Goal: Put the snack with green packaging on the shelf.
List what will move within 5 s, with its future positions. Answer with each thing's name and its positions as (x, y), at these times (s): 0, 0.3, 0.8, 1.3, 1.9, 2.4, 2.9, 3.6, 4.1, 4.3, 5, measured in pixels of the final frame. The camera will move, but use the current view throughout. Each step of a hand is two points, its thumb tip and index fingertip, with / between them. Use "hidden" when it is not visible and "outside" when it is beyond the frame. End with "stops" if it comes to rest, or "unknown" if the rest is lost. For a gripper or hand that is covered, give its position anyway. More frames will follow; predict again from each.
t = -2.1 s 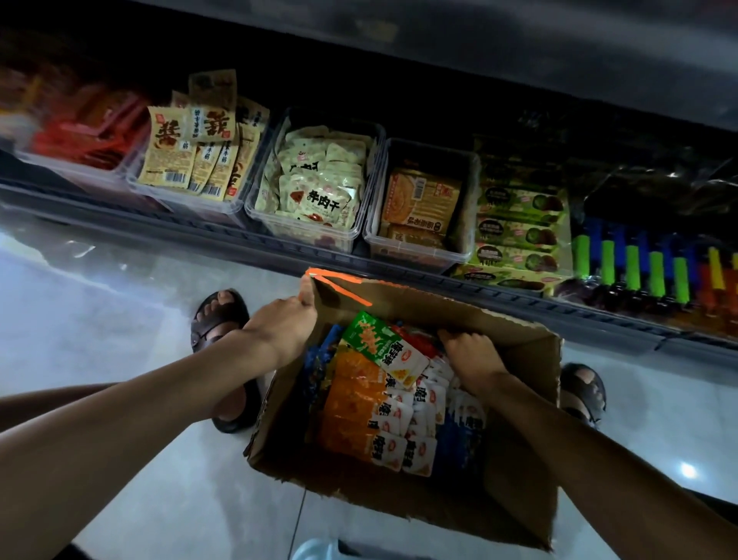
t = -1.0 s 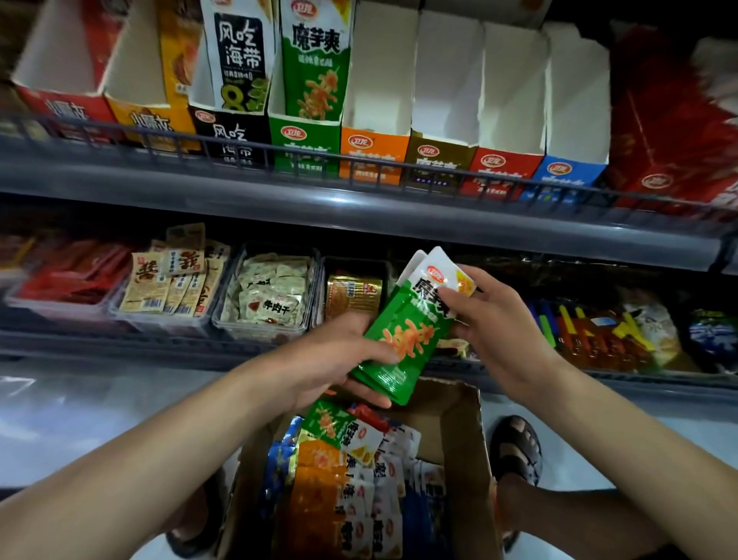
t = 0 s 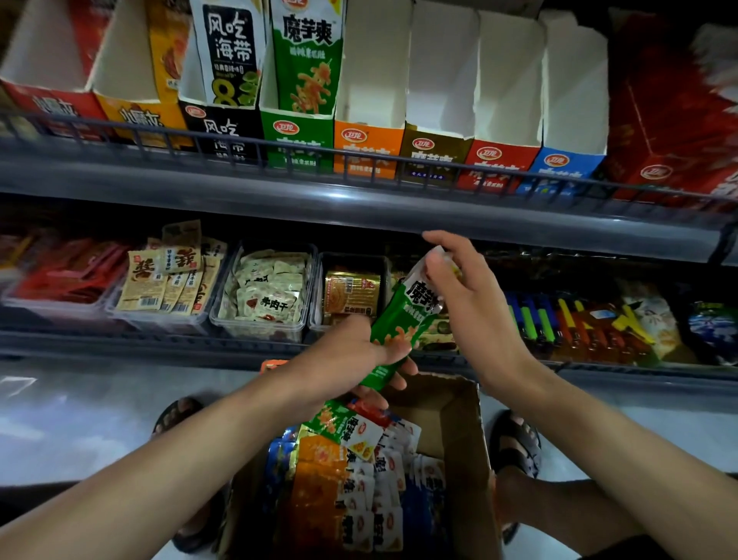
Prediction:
green snack packets: (407, 318) (405, 314) (392, 300) (383, 235) outside (310, 53) (305, 57) stops
left hand: (409, 342)/(412, 344) (405, 345)/(403, 349) (399, 328)/(401, 329) (386, 270)/(396, 278) (278, 105)/(269, 71) (277, 99)/(269, 96) (279, 101)/(267, 90) (267, 123)/(269, 95) (282, 360)/(278, 340) (272, 391)/(259, 363) (257, 414)/(261, 360)
right hand: (435, 252)/(418, 241) (425, 249)/(419, 279) (436, 238)/(420, 251) (407, 204)/(395, 208) outside (297, 43)/(311, 22) (314, 54)/outside (324, 74)/(319, 13) (357, 427)/(354, 418) (359, 442)/(361, 422) (357, 451)/(366, 406)

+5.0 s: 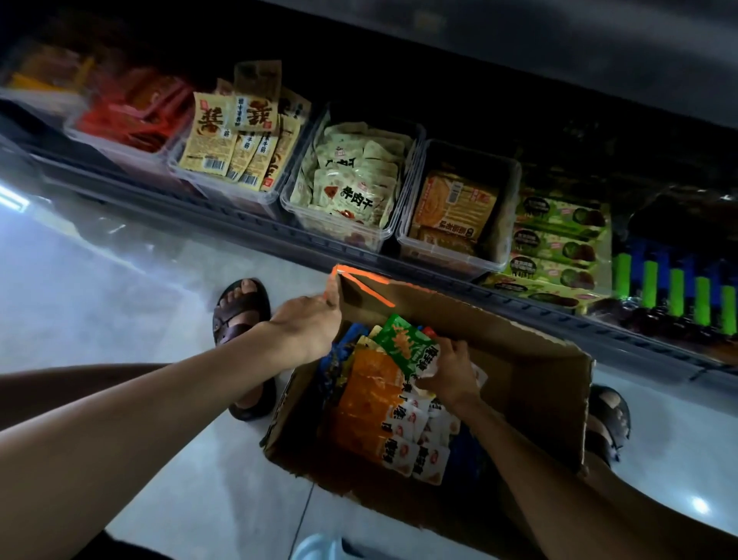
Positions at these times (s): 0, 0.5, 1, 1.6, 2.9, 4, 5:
green snack packets: (409, 349) (415, 351) (505, 339) (704, 311) outside outside outside
left hand: (320, 324)/(333, 265) (324, 327)/(339, 264) (478, 353)/(475, 291) (623, 361)/(620, 350) (671, 301)/(682, 262) outside outside
right hand: (416, 383)/(435, 339) (432, 368)/(440, 347) (544, 296)/(522, 259) outside outside outside outside

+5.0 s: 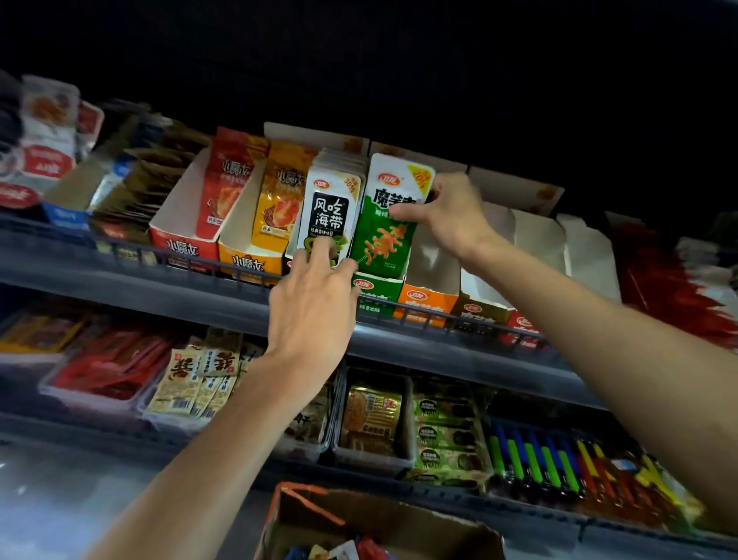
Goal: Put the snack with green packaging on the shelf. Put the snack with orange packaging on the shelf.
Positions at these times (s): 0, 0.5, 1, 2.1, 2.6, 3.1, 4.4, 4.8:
green snack packets: (390, 217) (380, 233) stops
orange snack packets: (329, 554) (329, 554) (329, 554) outside outside outside (472, 531) (480, 482)
left hand: (352, 284)/(346, 263) (350, 281)/(347, 253) (348, 299)/(346, 258) outside/(258, 538) outside/(271, 488) outside/(269, 488) (433, 529)/(426, 524) (472, 531)/(487, 509)
right hand: (390, 211)/(396, 202) (382, 242)/(398, 178) (397, 244)/(419, 192) outside/(320, 544) outside/(334, 547) outside (476, 499)/(465, 470) (481, 417)/(477, 389)

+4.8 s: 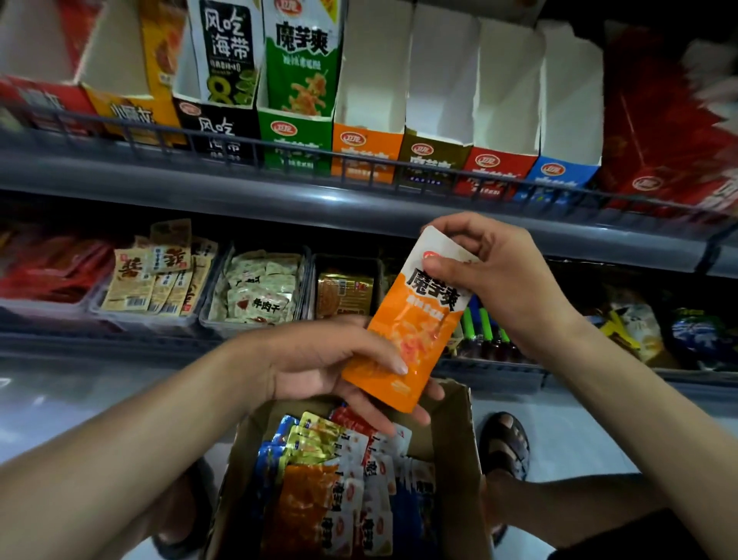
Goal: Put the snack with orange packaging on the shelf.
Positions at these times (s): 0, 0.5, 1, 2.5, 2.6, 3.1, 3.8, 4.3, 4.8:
orange snack packets: (412, 320) (408, 296) (415, 282) (428, 19) outside outside (369, 33) (364, 27) (361, 28)
left hand: (411, 370)/(432, 353) (406, 325)/(411, 324) (409, 322)/(402, 328) (402, 139)/(410, 144) (372, 106)/(371, 91) (358, 119)/(349, 115) (358, 112)/(349, 114) stops
right hand: (425, 264)/(423, 237) (416, 255)/(420, 231) (411, 244)/(416, 225) (450, 60)/(444, 57) outside outside (380, 42)/outside (412, 15)/outside (400, 27)/(384, 20)

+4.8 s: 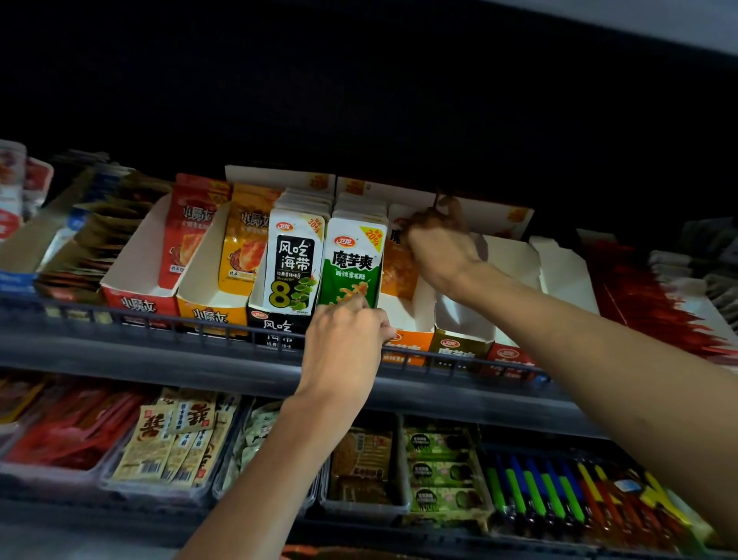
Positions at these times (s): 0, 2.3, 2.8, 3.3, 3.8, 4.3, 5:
orange snack packets: (399, 259) hidden hidden (396, 243) stops
right hand: (425, 246)/(410, 238) outside outside (461, 517)/(445, 481) (456, 465)/(455, 423) (447, 455)/(442, 418) (478, 446)/(461, 428)

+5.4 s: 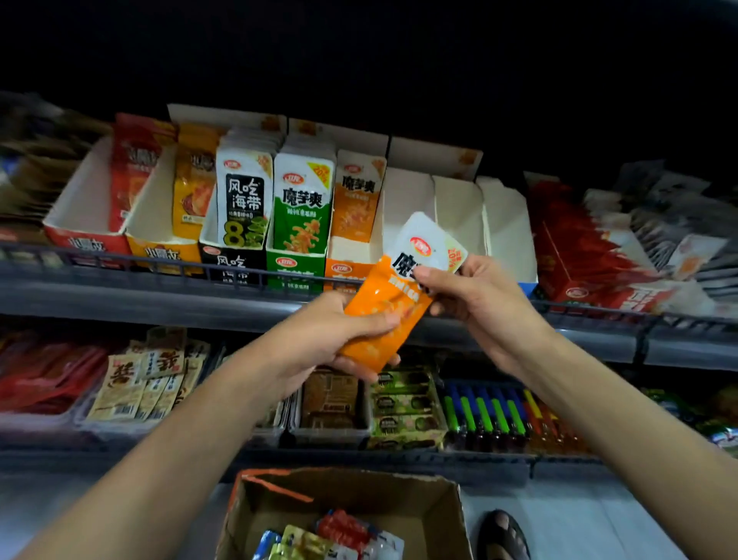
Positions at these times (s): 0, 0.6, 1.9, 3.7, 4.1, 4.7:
orange snack packets: (402, 292) (378, 178) (354, 203) hidden hidden hidden
orange snack packets: hidden hidden hidden outside outside (328, 559)
left hand: (399, 311)/(399, 312) (343, 255)/(336, 246) (338, 251)/(336, 242) (237, 537)/(238, 486) unknown
right hand: (419, 266)/(413, 265) (384, 163)/(389, 151) (382, 180)/(360, 145) outside outside (346, 549)/(349, 549)

